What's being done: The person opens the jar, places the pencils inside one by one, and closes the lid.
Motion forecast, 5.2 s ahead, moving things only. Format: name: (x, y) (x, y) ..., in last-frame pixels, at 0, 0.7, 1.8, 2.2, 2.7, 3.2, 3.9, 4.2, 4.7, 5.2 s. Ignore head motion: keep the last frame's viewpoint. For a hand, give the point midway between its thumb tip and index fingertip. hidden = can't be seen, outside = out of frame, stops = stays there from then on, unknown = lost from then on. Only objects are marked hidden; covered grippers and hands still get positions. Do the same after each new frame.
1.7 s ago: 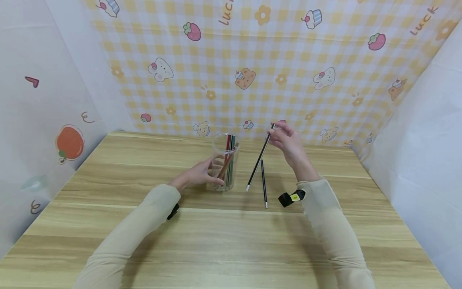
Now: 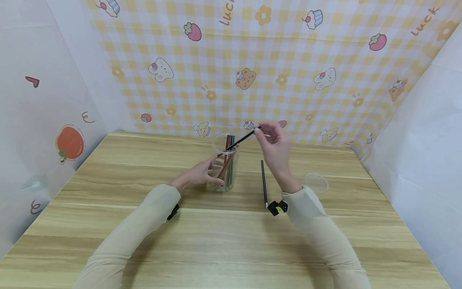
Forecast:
black pencil with white eraser: (237, 142) (227, 161) hidden hidden hidden hidden hidden hidden hidden hidden
dark purple pencil with white eraser: (264, 184) (264, 184) (264, 184) (265, 184) (266, 184) (268, 184) (271, 176) (272, 171) (271, 161) (269, 150)
right hand: (256, 127) (232, 143) (258, 147) (260, 163) (260, 169) (262, 168) (266, 158) (271, 150) (277, 137) (278, 126)

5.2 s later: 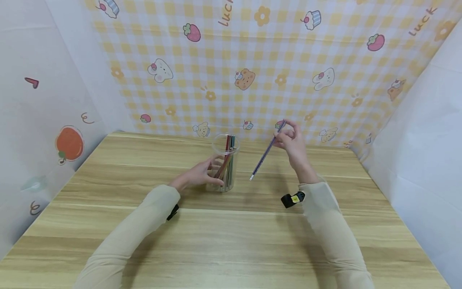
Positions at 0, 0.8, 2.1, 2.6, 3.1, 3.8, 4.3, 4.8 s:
dark purple pencil with white eraser: (268, 150) (265, 130) (229, 149) (227, 152) (225, 157) stops
right hand: (277, 126) (292, 108) (242, 129) (239, 132) (237, 135) (232, 135) stops

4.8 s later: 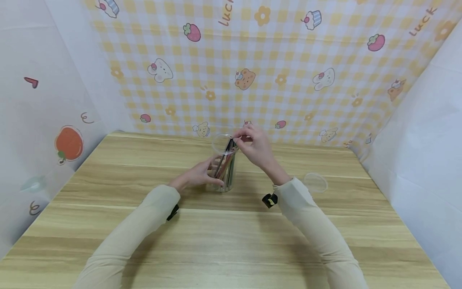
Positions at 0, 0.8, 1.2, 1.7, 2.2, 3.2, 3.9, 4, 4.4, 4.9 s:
round translucent jar lid: (315, 182) (315, 182) (315, 182) (315, 182) (315, 182) (316, 182) (315, 177) (315, 176) (312, 169) (304, 165)
right hand: (233, 137) (260, 132) (285, 141) (308, 162) (321, 181) (317, 185) (315, 177) (315, 176) (312, 168) (304, 166)

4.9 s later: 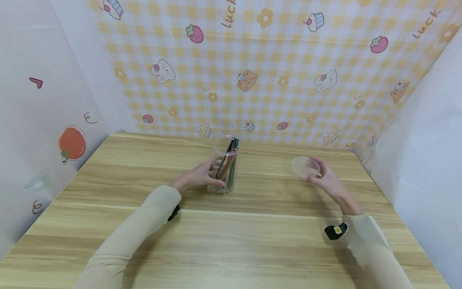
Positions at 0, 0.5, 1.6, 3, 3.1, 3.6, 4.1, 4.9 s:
round translucent jar lid: (305, 167) (299, 161) (280, 150) (256, 144) (253, 143) (245, 138) (232, 139) (226, 143)
right hand: (306, 167) (299, 160) (281, 149) (253, 143) (250, 141) (240, 136) (225, 139) (215, 144)

